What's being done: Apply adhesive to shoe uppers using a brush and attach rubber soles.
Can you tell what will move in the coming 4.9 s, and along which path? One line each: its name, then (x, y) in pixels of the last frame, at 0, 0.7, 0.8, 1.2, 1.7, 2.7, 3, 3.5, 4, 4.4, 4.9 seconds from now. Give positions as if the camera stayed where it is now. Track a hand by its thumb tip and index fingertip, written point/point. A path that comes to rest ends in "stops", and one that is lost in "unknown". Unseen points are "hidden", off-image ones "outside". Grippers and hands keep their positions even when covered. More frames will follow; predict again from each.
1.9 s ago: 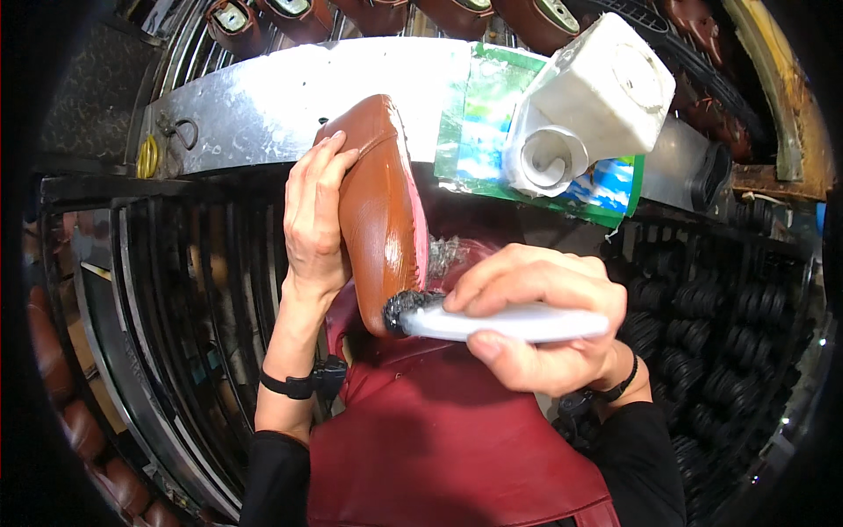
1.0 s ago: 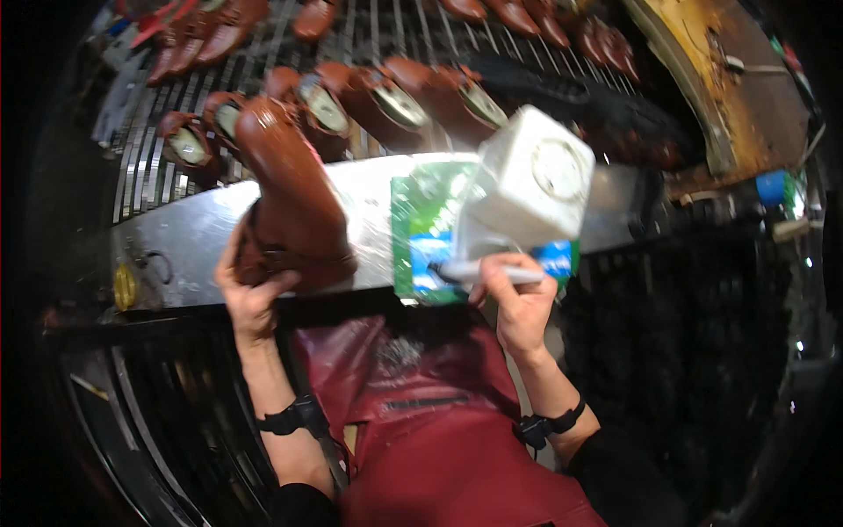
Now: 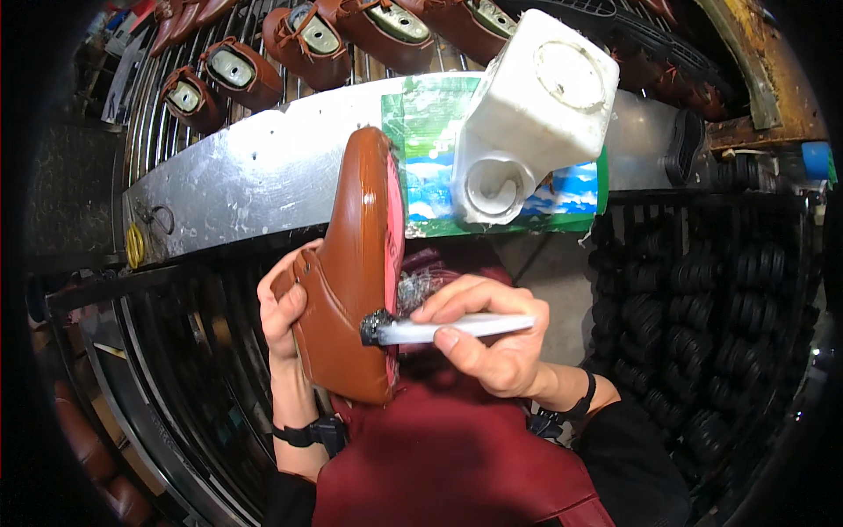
white-handled glue brush: (445, 328) (456, 374) (456, 364) (363, 215) (440, 177) (532, 206) (510, 204) (400, 250) (382, 213) (430, 407) (444, 368)
brown leather shoe upper: (350, 270) (315, 255) (314, 249) (287, 244) (157, 123) (171, 113) stops
brown leather shoe upper: hidden hidden hidden hidden hidden (81, 405) (165, 364) (330, 281) (333, 280) (334, 281) (345, 262)
left hand: (300, 289)/(323, 241) (268, 255)/(294, 230) (279, 261)/(289, 232) (227, 254)/(245, 219) (142, 109)/(133, 117) (109, 332)/(101, 308) (200, 330)/(200, 293) (329, 284)/(307, 276) (321, 279)/(306, 266) (330, 272)/(300, 250) (321, 243)/(288, 196)
right hand: (441, 334)/(441, 321) (446, 391)/(426, 370) (452, 377)/(420, 358) (376, 185)/(367, 202) (457, 154)/(446, 176) (541, 199)/(535, 191) (505, 196)/(510, 195) (410, 236)/(407, 233) (379, 204)/(378, 210) (427, 415)/(418, 393) (428, 386)/(423, 355)

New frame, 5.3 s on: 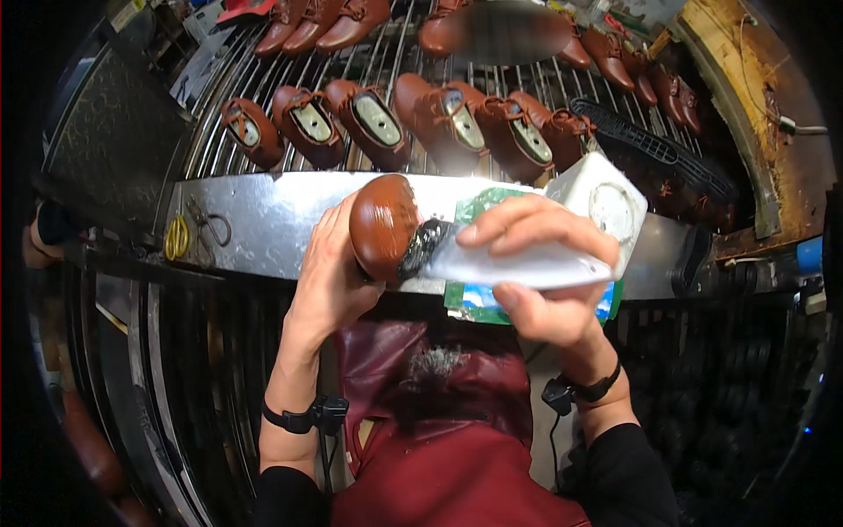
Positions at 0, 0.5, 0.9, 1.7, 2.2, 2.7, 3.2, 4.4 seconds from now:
white-handled glue brush: (503, 261) (564, 298) (532, 285) (486, 424) (521, 399) (454, 237) (492, 264) (570, 307)
brown leather shoe upper: (385, 229) (362, 248) (406, 347) (389, 328) (379, 313) (370, 292) (209, 130) (245, 136)
brown leather shoe upper: (92, 441) (92, 441) (92, 441) (92, 441) (92, 441) (92, 441) (92, 441) (115, 452)
left hand: (383, 277)/(381, 203) (338, 304)/(322, 246) (374, 372)/(377, 327) (352, 319)/(370, 293) (326, 303)/(358, 290) (354, 306)/(353, 277) (199, 119)/(186, 114) (193, 319)/(195, 292)
right hand: (500, 292)/(492, 253) (562, 293)/(559, 291) (556, 270)/(542, 278) (468, 433)/(475, 425) (512, 420)/(502, 390) (474, 216)/(464, 222) (513, 249)/(497, 262) (575, 304)/(576, 294)

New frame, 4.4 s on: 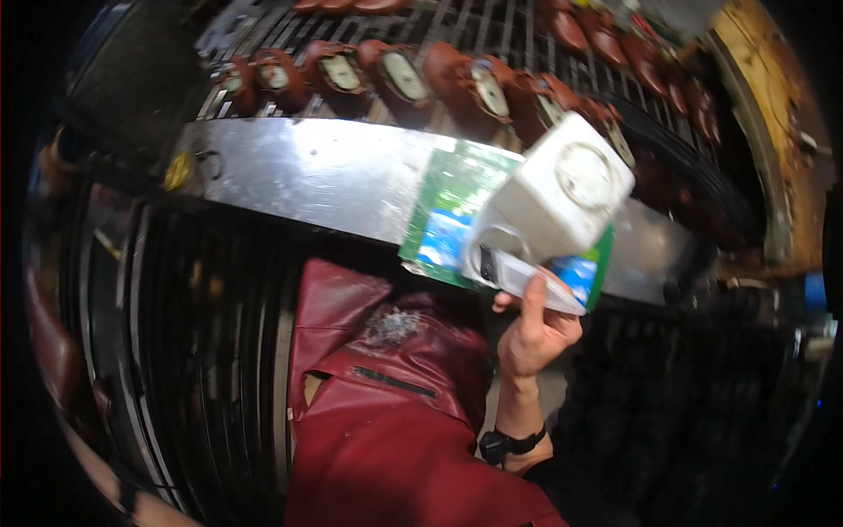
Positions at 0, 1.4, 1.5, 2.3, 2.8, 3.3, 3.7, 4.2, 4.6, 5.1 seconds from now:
white-handled glue brush: (529, 281) (400, 253) (387, 285) (396, 392) (392, 247) (484, 252) (508, 278) (439, 294) (385, 400) (383, 392)
brown leather shoe upper: (55, 349) (326, 296) (326, 295) (339, 295) (340, 228) (316, 144) (345, 273) (346, 289) (333, 272) (308, 255)
left hand: (146, 242)/(157, 221) (310, 289)/(307, 279) (311, 288)/(308, 276) (324, 274)/(316, 241) (319, 221)/(318, 168) (300, 198)/(284, 139) (304, 304)/(309, 255) (301, 299)/(326, 261) (290, 258)/(317, 233) (256, 238)/(290, 220)
right hand: (536, 278)/(538, 267) (395, 248)/(394, 249) (388, 280)/(388, 280) (380, 401)/(383, 381) (371, 282)/(386, 238) (485, 249)/(486, 243) (528, 264)/(511, 276) (445, 291)/(441, 292) (371, 407)/(378, 389) (377, 407)/(362, 380)

